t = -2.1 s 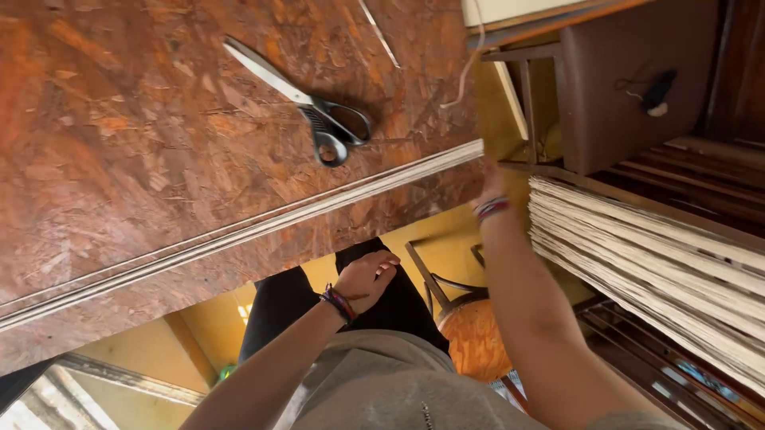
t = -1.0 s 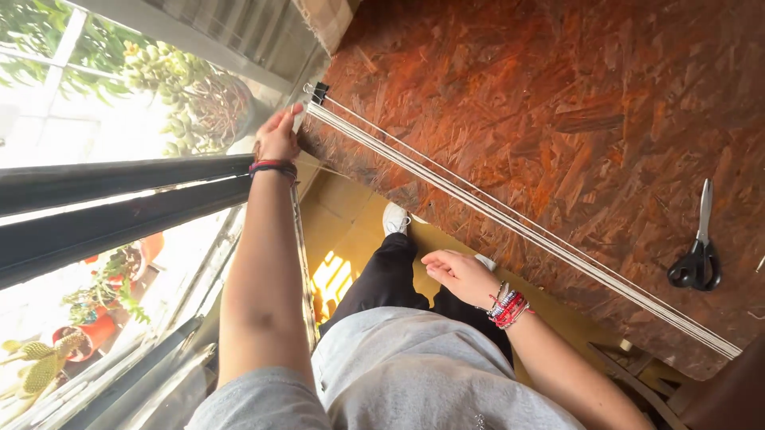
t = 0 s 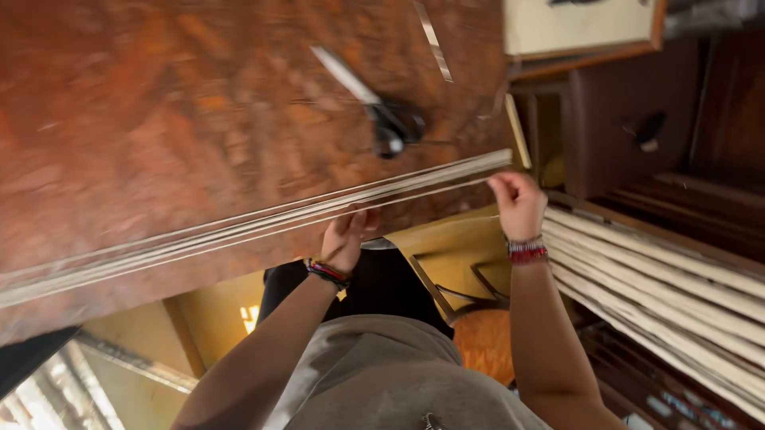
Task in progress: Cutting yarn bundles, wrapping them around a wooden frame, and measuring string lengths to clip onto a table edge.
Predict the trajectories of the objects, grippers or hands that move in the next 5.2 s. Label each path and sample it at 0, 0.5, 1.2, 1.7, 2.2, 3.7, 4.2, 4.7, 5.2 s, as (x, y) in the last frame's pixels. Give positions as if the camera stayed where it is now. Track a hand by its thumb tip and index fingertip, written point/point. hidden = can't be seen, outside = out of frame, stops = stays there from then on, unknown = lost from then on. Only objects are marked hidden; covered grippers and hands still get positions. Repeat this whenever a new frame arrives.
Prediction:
white yarn strand: (442, 190) (451, 216) (129, 287) outside (210, 279) (112, 300) outside (246, 256) (516, 155)
left hand: (366, 207)/(372, 210) (403, 245)/(403, 243) (84, 296)/(94, 296) outside (334, 278)/(330, 281) (95, 298)/(100, 309) outside (313, 261)/(312, 255) (423, 240)/(427, 239)
right hand: (486, 178)/(490, 178) (459, 183)/(460, 181) (252, 307)/(246, 299) (203, 326)/(201, 320) (248, 288)/(234, 274) (279, 297)/(271, 287) (199, 321)/(193, 313) (277, 256)/(272, 250) (518, 156)/(520, 157)

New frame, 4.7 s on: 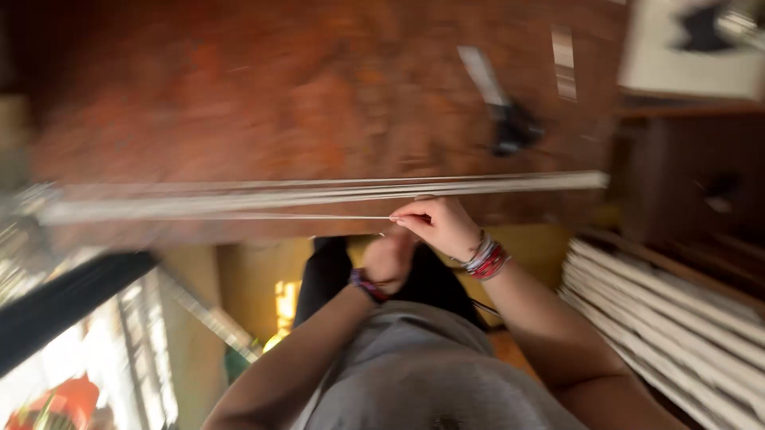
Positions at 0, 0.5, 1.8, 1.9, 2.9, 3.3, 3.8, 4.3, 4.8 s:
white yarn strand: (359, 217) (608, 180) (59, 207) (64, 218) (602, 182) (442, 235) (308, 245) (376, 240) (587, 198)
left hand: (409, 236)/(408, 231) (511, 239)/(513, 240) (47, 217)/(58, 209) (53, 226)/(69, 222) (501, 241)/(504, 238) (450, 235)/(440, 225) (312, 241)/(314, 241) (339, 240)/(346, 237) (533, 274)/(533, 273)
right hand: (396, 220)/(391, 215) (602, 184)/(604, 185) (265, 280)/(262, 271) (258, 272)/(254, 263) (603, 185)/(606, 188) (452, 218)/(452, 220) (312, 278)/(311, 256) (423, 255)/(420, 250) (608, 225)/(609, 209)

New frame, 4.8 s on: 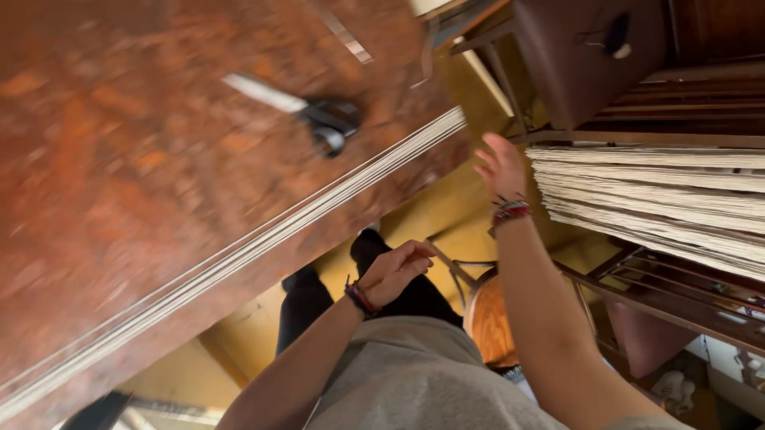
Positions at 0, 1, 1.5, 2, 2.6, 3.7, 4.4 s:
white yarn strand: (469, 141) (334, 274) (155, 389) (46, 403) (360, 202) (172, 337) (122, 374)
left hand: (426, 260)/(432, 255) (330, 259)/(330, 266) (90, 392)/(91, 388) (104, 393)/(98, 388) (356, 234)/(354, 221) (166, 339)/(172, 340) (173, 361)/(178, 355)
right hand: (499, 156)/(495, 139) (345, 313)/(340, 286) (242, 356)/(228, 346) (170, 378)/(155, 366) (388, 189)/(389, 186) (284, 329)/(277, 325) (146, 360)/(142, 351)

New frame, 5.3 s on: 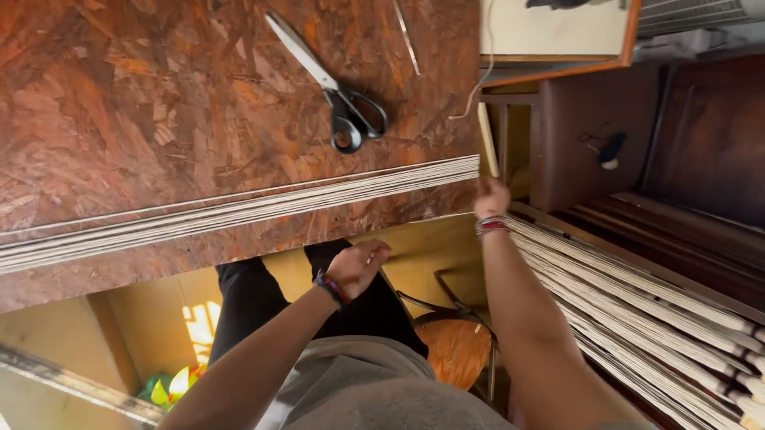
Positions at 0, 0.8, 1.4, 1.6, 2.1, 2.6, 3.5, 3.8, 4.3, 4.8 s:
white yarn strand: (448, 215) outside outside (80, 295) (462, 183) (346, 245) outside outside (414, 200) (370, 238)
left hand: (386, 248)/(384, 248) outside (58, 330)/(59, 313) (231, 288)/(236, 286) (395, 253)/(391, 254) (357, 251)/(348, 241) outside (140, 316)/(145, 306) (328, 239)/(342, 246) (367, 245)/(352, 240)
right hand: (468, 182)/(469, 184) (208, 314)/(203, 303) (34, 311)/(34, 294) (106, 321)/(95, 307) (485, 176)/(491, 179) (341, 242)/(344, 244) (88, 343)/(87, 338) (23, 336)/(19, 315) (454, 188)/(457, 190) (405, 223)/(407, 226)

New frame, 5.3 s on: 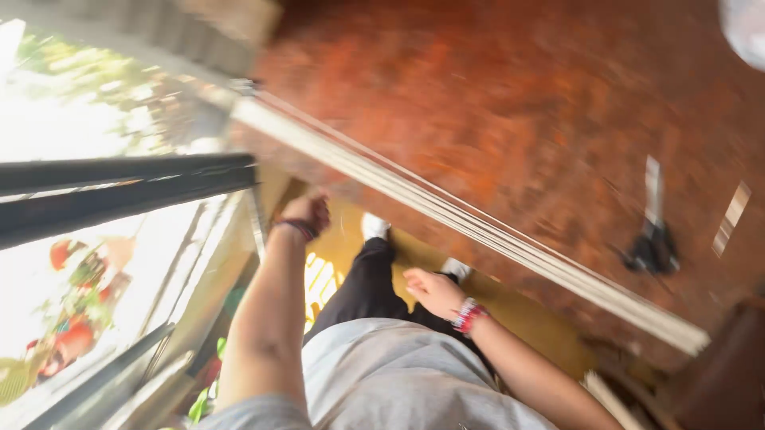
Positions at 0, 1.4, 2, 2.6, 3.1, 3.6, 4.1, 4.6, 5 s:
white yarn strand: (332, 198) (677, 343) (431, 271) (242, 111) (468, 249) (685, 349) (465, 295) (242, 133) (283, 141)
left hand: (324, 193)/(327, 200) (586, 328)/(581, 346) (426, 261)/(430, 255) (249, 133)/(251, 122) (505, 307)/(512, 300) (611, 349)/(607, 350) (474, 300)/(469, 296) (238, 143)/(245, 139) (305, 170)/(304, 149)
right hand: (408, 288)/(404, 273) (670, 345)/(672, 350) (424, 297)/(434, 279) (378, 270)/(373, 264) (496, 271)/(490, 261) (682, 350)/(684, 352) (471, 282)/(463, 292) (400, 279)/(397, 268) (405, 244)/(398, 231)

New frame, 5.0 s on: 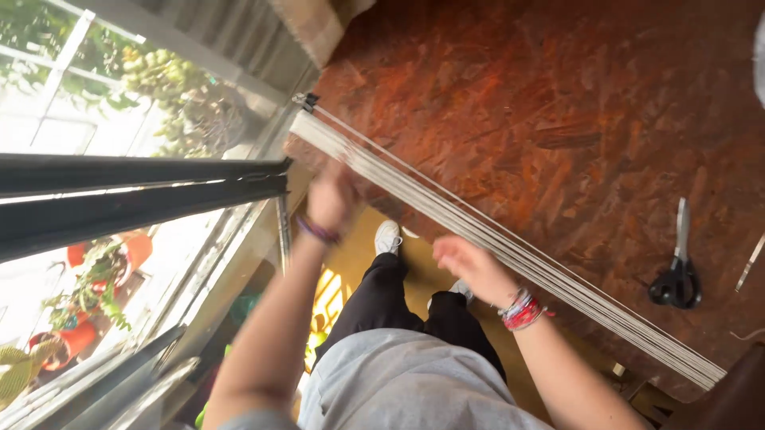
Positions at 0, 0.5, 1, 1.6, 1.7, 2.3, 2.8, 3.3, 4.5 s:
white yarn strand: (335, 153) (584, 308) (690, 377) (442, 277) (378, 220) (316, 151) (554, 292) (707, 375) (303, 195)
left hand: (352, 182)/(352, 162) (567, 354)/(573, 334) (599, 376)/(597, 371) (433, 252)/(432, 264) (376, 214)/(378, 224) (337, 177)/(339, 158) (549, 344)/(563, 328) (589, 382)/(595, 372) (284, 136)/(289, 122)
right hand: (444, 259)/(436, 246) (604, 318)/(605, 315) (672, 363)/(667, 365) (425, 305)/(432, 275) (420, 295)/(422, 275) (436, 250)/(427, 243) (576, 300)/(569, 304) (694, 372)/(694, 376) (407, 281)/(403, 275)

